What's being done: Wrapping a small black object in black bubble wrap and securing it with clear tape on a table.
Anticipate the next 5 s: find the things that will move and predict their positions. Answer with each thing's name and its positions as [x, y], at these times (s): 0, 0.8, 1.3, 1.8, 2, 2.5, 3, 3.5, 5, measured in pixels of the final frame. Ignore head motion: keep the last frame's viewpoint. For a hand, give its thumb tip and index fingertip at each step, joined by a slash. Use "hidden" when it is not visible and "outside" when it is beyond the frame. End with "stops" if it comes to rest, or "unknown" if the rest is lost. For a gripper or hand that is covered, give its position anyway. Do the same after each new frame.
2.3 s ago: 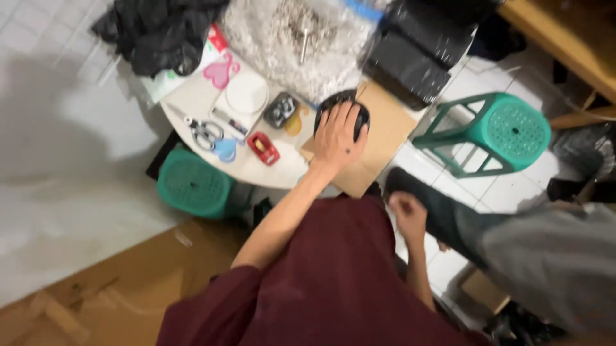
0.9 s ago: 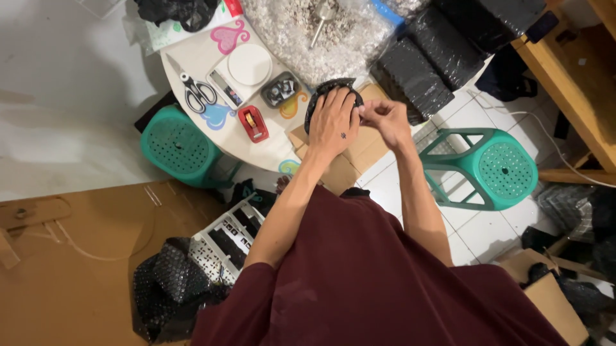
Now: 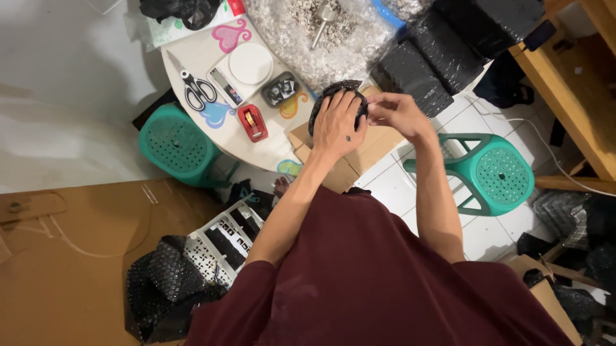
black bubble-wrapped package: [338, 110] [339, 110] [339, 108] [337, 109] [337, 109] [335, 109] [336, 114] [341, 109] [394, 136]
left hand: [362, 117]/[359, 104] [362, 119]/[359, 104] [369, 125]/[361, 101] [366, 117]/[361, 100] [365, 119]/[358, 99] [363, 121]/[356, 104] [364, 121]/[359, 104] [358, 125]/[347, 108] [401, 126]/[403, 106]
right hand: [368, 110]/[366, 102] [364, 103]/[363, 100] [364, 99]/[365, 99] [363, 108]/[366, 97] [362, 108]/[365, 99] [353, 94]/[356, 87] [352, 95]/[355, 86] [352, 96]/[356, 90] [405, 144]/[419, 143]

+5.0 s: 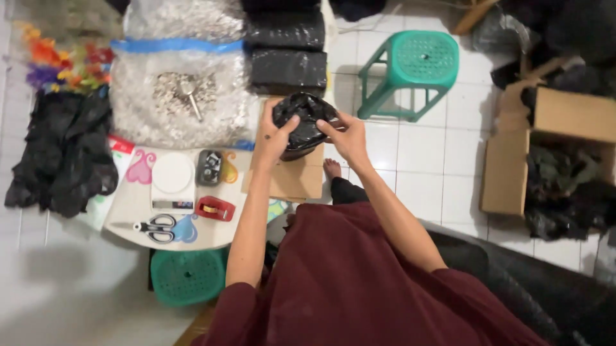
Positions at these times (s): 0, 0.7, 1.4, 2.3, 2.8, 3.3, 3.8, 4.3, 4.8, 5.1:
black bubble-wrapped package: [303, 125] [295, 126] [303, 126] [302, 126] [297, 125] [286, 125] [286, 122] [331, 130] [338, 135] [292, 105]
left hand: [298, 115]/[286, 101] [293, 114]/[284, 103] [298, 120]/[290, 102] [297, 120]/[288, 102] [291, 119]/[284, 102] [272, 124]/[249, 103] [293, 142]/[261, 132] [311, 122]/[309, 96] [328, 119]/[328, 97] [282, 126]/[261, 112]
right hand: [317, 122]/[326, 110] [318, 120]/[321, 110] [322, 118]/[328, 114] [323, 112]/[329, 115] [316, 117]/[320, 116] [330, 104]/[328, 111] [299, 114]/[303, 93] [336, 143]/[352, 134] [340, 149]/[359, 143] [307, 104]/[316, 87]

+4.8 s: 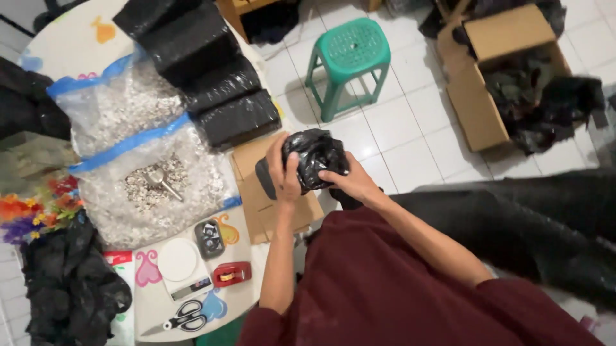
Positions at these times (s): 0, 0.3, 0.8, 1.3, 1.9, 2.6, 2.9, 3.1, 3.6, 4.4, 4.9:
black bubble-wrapped package: [310, 161] [258, 154] [244, 177] [267, 171] stops
left hand: [295, 152]/[286, 133] [257, 177]/[233, 174] [291, 163]/[274, 170] [308, 168]/[302, 166] [292, 157]/[262, 154] [290, 157]/[262, 152] [291, 162]/[255, 153] [289, 159]/[257, 152] [288, 157]/[257, 152] [285, 149]/[248, 157] [301, 151]/[252, 158]
right hand: [318, 173]/[332, 157] [270, 146]/[271, 127] [217, 174]/[205, 177] [246, 181]/[221, 179] [255, 151]/[252, 146] [260, 149]/[253, 146] [262, 144]/[261, 142] [263, 144]/[263, 142] [264, 148]/[264, 141] [259, 141]/[265, 137] [256, 146]/[261, 141]

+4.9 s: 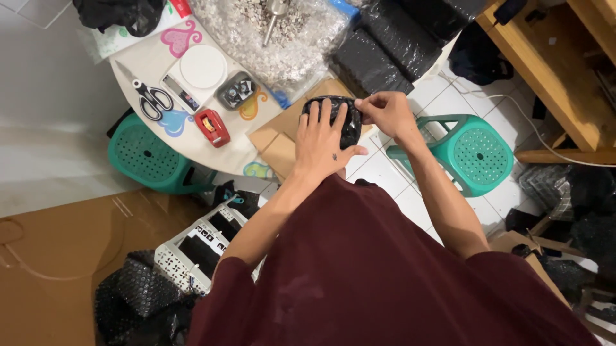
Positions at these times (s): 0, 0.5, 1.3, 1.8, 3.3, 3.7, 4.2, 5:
black bubble-wrapped package: [332, 122] [333, 123] [333, 132] [334, 132] [335, 136] [335, 138] [333, 139] [337, 136]
left hand: [367, 152]/[341, 104] [326, 106]/[321, 95] [338, 111]/[331, 101] [347, 114]/[344, 102] [345, 123]/[322, 98] [346, 125]/[318, 105] [339, 121]/[339, 118] [348, 124]/[342, 109]
right hand: [356, 102]/[362, 104] [348, 108]/[361, 101] [344, 114]/[352, 105] [353, 108]/[355, 106] [338, 112]/[331, 113] [338, 111]/[336, 108] [341, 110]/[327, 109] [351, 113]/[350, 109]

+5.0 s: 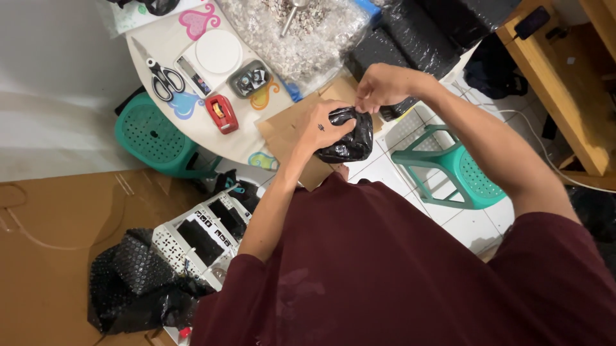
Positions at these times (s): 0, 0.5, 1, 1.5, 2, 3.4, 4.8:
left hand: [357, 123]/[352, 108] [348, 112]/[341, 99] [356, 115]/[346, 103] [353, 114]/[348, 101] [352, 117]/[350, 103] [360, 124]/[352, 105] [361, 130]/[349, 107]

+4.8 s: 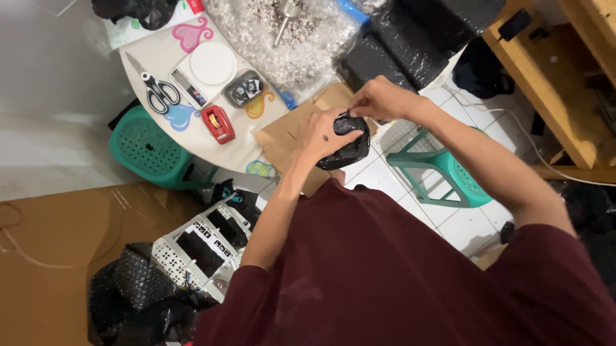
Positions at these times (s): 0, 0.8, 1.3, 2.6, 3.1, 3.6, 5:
left hand: [359, 134]/[346, 113] [359, 126]/[347, 109] [354, 121]/[347, 110] [343, 122]/[340, 110] [342, 116]/[341, 105] [336, 113]/[344, 99] [346, 121]/[349, 109]
right hand: [351, 114]/[350, 113] [356, 120]/[358, 115] [351, 115]/[353, 106] [358, 122]/[363, 116] [355, 127]/[364, 122] [357, 113]/[363, 107] [351, 110]/[354, 106]

